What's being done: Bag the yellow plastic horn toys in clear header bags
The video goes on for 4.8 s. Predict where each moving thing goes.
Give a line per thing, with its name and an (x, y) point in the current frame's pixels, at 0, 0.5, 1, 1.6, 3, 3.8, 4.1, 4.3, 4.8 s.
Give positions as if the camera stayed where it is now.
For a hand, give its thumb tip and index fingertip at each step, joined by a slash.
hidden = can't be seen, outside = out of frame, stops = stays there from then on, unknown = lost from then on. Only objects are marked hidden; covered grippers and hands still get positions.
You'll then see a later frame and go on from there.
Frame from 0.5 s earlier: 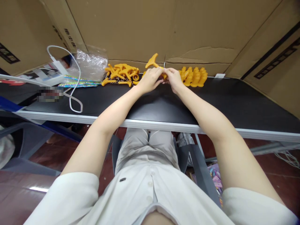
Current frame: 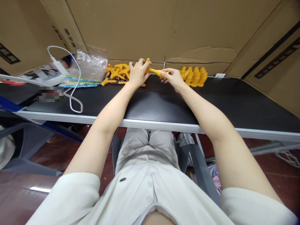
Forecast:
yellow plastic T-shaped toy body: (149, 67) (149, 74) (149, 76) (149, 76) (137, 66) (115, 61) (115, 62) (114, 64) (116, 66)
yellow plastic horn-shaped cap: (160, 74) (161, 79) (159, 79) (159, 77) (179, 76) (175, 78) stops
left hand: (147, 74)/(152, 65) (148, 79)/(153, 70) (148, 80)/(151, 71) (148, 80)/(151, 72) (139, 72)/(140, 67) (134, 66)/(124, 57) (131, 68)/(124, 60) (133, 70)/(125, 62) (130, 72)/(124, 68)
right hand: (154, 69)/(159, 73) (158, 82)/(161, 79) (159, 81)/(159, 78) (160, 80)/(159, 77) (177, 69)/(181, 70) (173, 81)/(177, 75) (174, 80)/(177, 73) (171, 78)/(174, 73) (172, 76)/(172, 77)

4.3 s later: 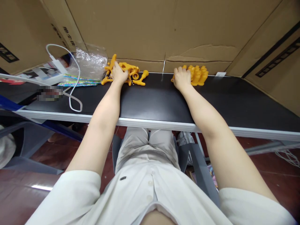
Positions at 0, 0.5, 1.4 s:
left hand: (132, 69)/(125, 61) (130, 71)/(124, 67) (133, 66)/(131, 69)
right hand: (171, 77)/(174, 72) (172, 75)/(172, 76) (145, 79)/(143, 79)

